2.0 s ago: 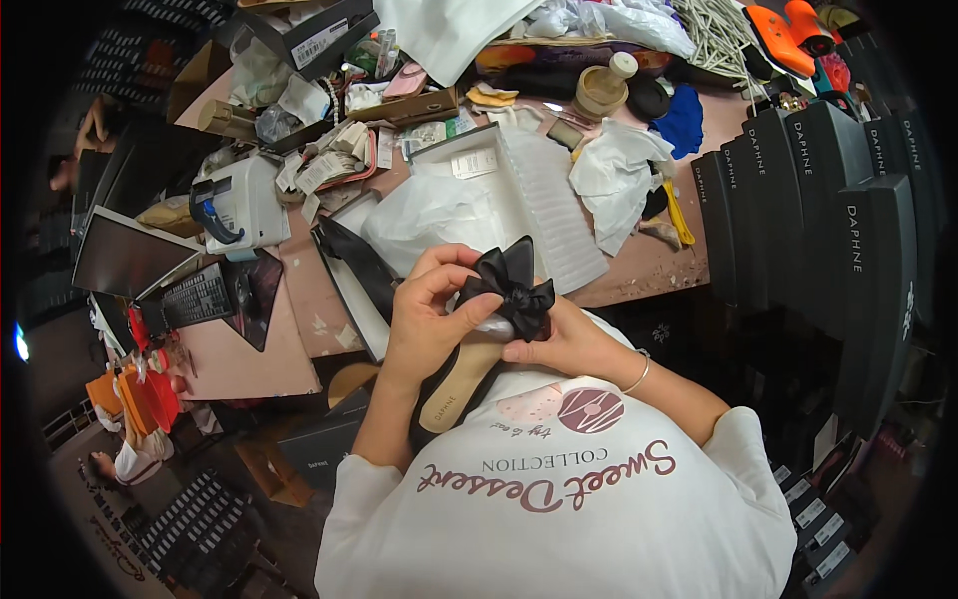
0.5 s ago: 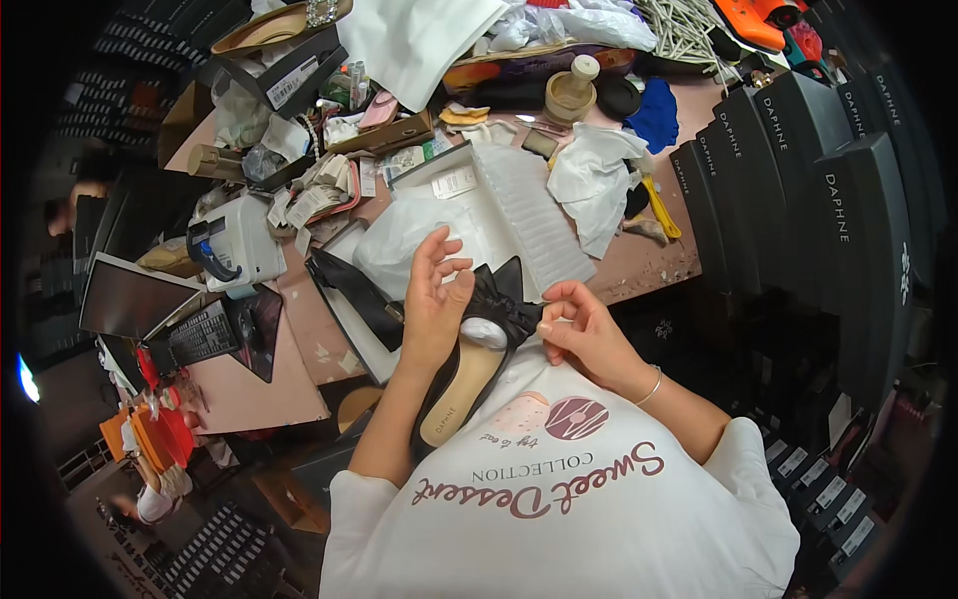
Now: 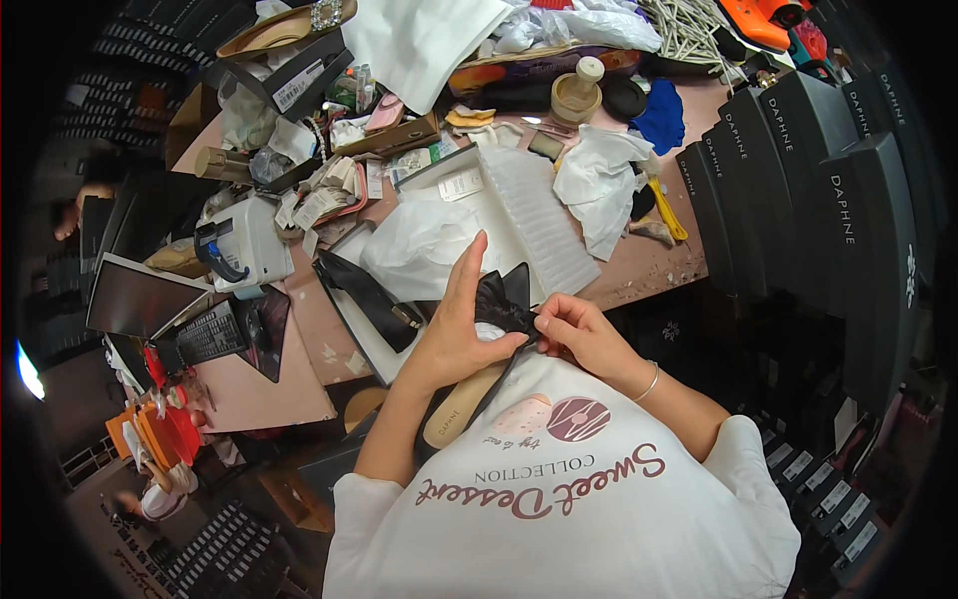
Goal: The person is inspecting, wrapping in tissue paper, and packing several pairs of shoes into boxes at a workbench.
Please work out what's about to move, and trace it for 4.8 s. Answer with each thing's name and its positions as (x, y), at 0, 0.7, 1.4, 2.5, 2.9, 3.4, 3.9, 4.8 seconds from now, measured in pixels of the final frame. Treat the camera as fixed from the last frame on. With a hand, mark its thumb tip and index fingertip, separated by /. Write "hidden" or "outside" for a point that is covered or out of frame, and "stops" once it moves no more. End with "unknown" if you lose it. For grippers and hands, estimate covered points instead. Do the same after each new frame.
black flat shoe with bow: (476, 364) (469, 360) (470, 366) (470, 328) (459, 238) stops
black flat shoe with bow: (368, 298) (368, 298) (368, 298) (368, 298) (369, 290) (383, 301) (370, 347) (440, 353)
left hand: (517, 337)/(473, 232) (500, 291)/(496, 289) (493, 292)/(487, 302) (421, 333)/(434, 302) (402, 310)/(398, 320) (387, 306)/(356, 309) (356, 342)/(353, 316) (419, 292)/(427, 274)
right hand: (538, 318)/(541, 326) (525, 332)/(530, 331) (516, 350)/(535, 355) (481, 235)/(484, 246) (420, 238)/(413, 205) (415, 320)/(416, 285) (411, 375)/(389, 319) (480, 364)/(478, 269)

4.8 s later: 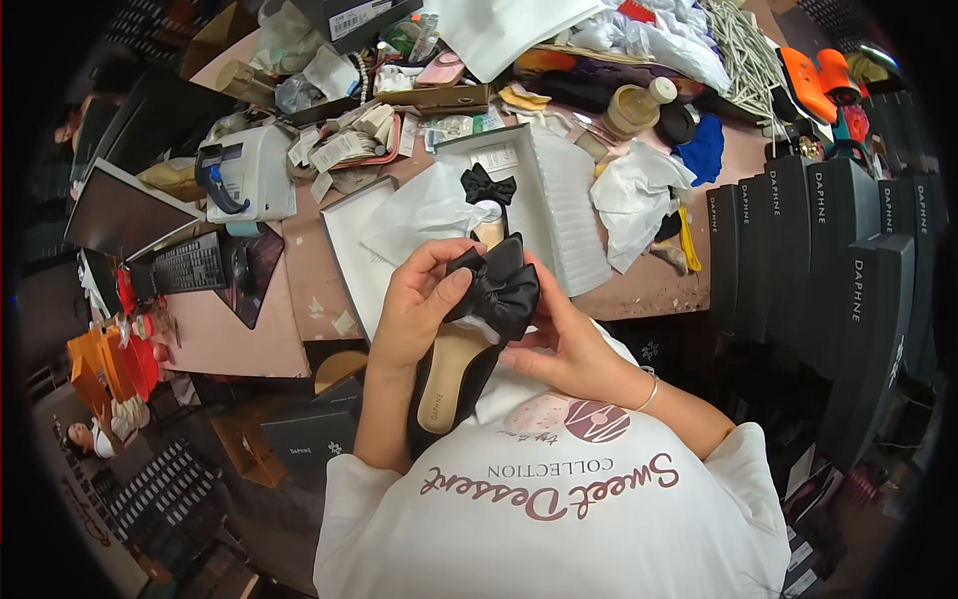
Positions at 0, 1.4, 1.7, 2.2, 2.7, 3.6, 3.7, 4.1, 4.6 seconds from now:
black flat shoe with bow: (470, 338) (482, 341) (484, 340) (487, 342) (485, 343) (469, 340) (471, 337) (448, 287) (466, 269)
crumpled white cloth: (636, 196) (636, 196) (636, 196) (636, 196) (636, 196) (636, 196) (636, 196) (636, 196) (611, 194)
left hand: (464, 270)/(471, 251) (492, 275)/(490, 275) (501, 267)/(496, 270) (497, 271)/(489, 288) (497, 287)/(482, 304) (463, 297)/(456, 260) (464, 346)/(447, 287) (450, 342)/(452, 289) (401, 264)/(487, 230)
right hand: (509, 358)/(524, 258) (557, 306)/(556, 286) (552, 304)/(551, 286) (542, 324)/(545, 317) (546, 308)/(548, 314) (518, 292)/(512, 255) (517, 283)/(516, 252) (575, 213)/(592, 172) (604, 236)/(598, 214)

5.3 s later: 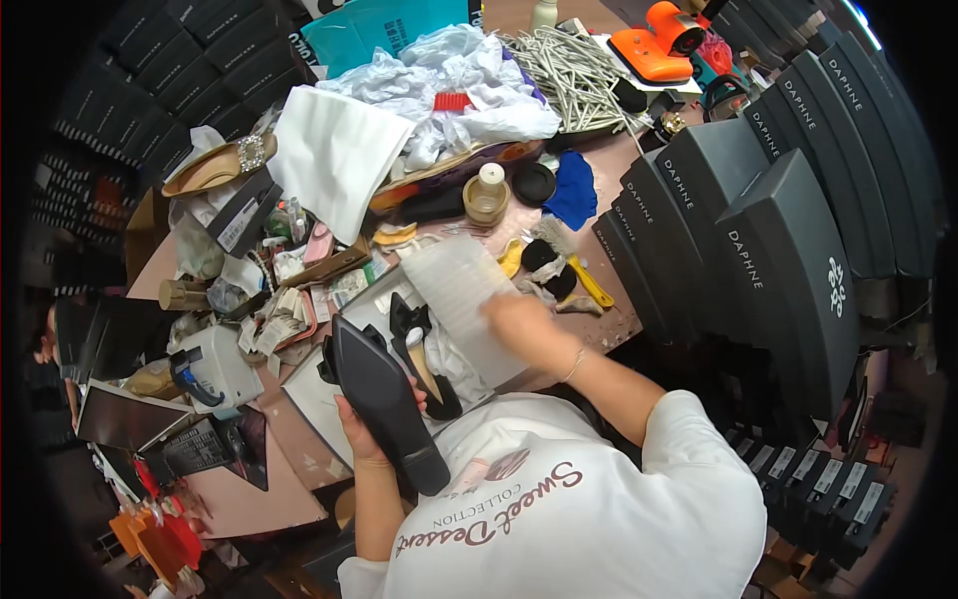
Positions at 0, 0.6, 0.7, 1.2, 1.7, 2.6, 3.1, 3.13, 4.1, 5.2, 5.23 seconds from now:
black flat shoe with bow: (422, 356) (422, 356) (422, 356) (422, 356) (422, 356) (422, 356) (422, 356) (422, 356) (422, 356) (409, 399) (406, 403)
black flat shoe with bow: (383, 401) (412, 352) (413, 345) (421, 344) (421, 369) (387, 407) (397, 413) (393, 418) (338, 416) stops
round black sponge: (539, 258) (532, 258) (533, 265) (541, 173) (410, 331) (393, 378) (384, 402) (384, 404) (454, 386) hidden hidden
left hand: (328, 394)/(394, 363) (360, 346)/(423, 332) (364, 341)/(426, 327) (370, 329)/(432, 319) (376, 354)/(442, 344) (364, 421)/(413, 399) (370, 430)/(424, 411) (371, 432)/(428, 414) (352, 417)/(330, 412) (421, 388)/(445, 397) (422, 388)/(447, 400)
right hand: (491, 327)/(491, 322) (527, 282)/(529, 265) (539, 288)/(541, 269) (544, 199)/(543, 175) (429, 367)/(424, 354) (424, 461)/(417, 457) (429, 424)/(414, 423) (422, 394)/(406, 391) (479, 366)/(466, 352) (430, 402)/(419, 390) (413, 384)/(406, 373)

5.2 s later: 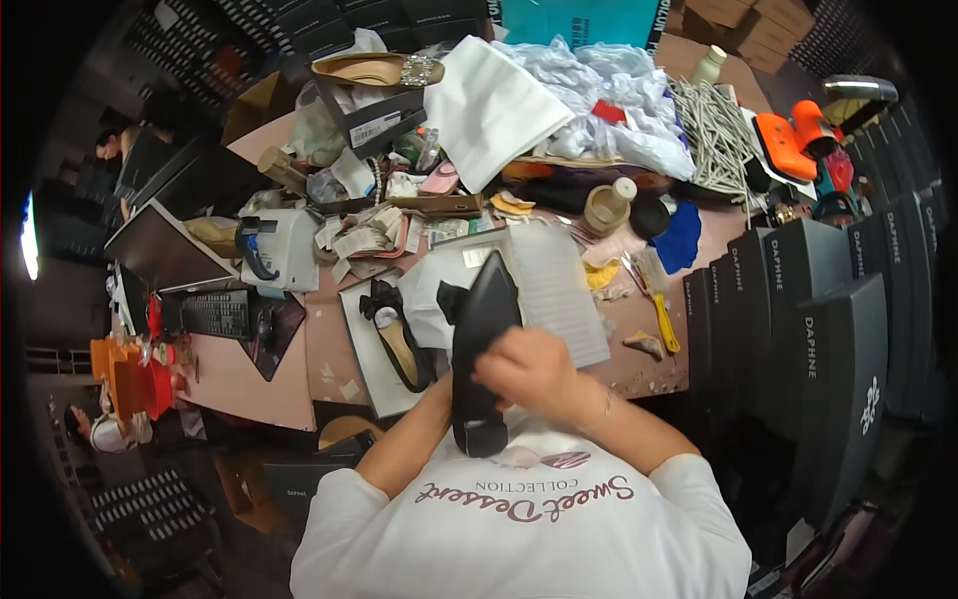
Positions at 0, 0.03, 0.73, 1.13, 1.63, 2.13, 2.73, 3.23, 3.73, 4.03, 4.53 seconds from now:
black flat shoe with bow: (479, 347) (476, 348) (457, 355) (423, 359) (459, 326) (509, 327) (439, 351) (434, 298) (424, 319) (416, 314) (624, 302)
round black sponge: hidden hidden (464, 318) (449, 388) (584, 314) (584, 314) (601, 295) (481, 336) (458, 347) (530, 380) hidden
left hand: (492, 344)/(507, 363) (493, 344)/(509, 365) (463, 343)/(480, 368) (429, 336)/(445, 347) (445, 312)/(453, 298) (458, 345)/(473, 332) (466, 330)/(496, 327) (442, 306)/(466, 295) (420, 317)/(438, 306) (414, 309)/(429, 297) (512, 362)/(517, 350)
right hand: (503, 356)/(502, 340) (495, 333)/(497, 320) (489, 311)/(490, 303) (490, 408)/(479, 398) (556, 323)/(567, 282) (514, 370)/(510, 336) (609, 309)/(620, 293) (526, 352)/(510, 323) (495, 364)/(481, 351) (548, 366)/(533, 351) (580, 380)/(590, 347)

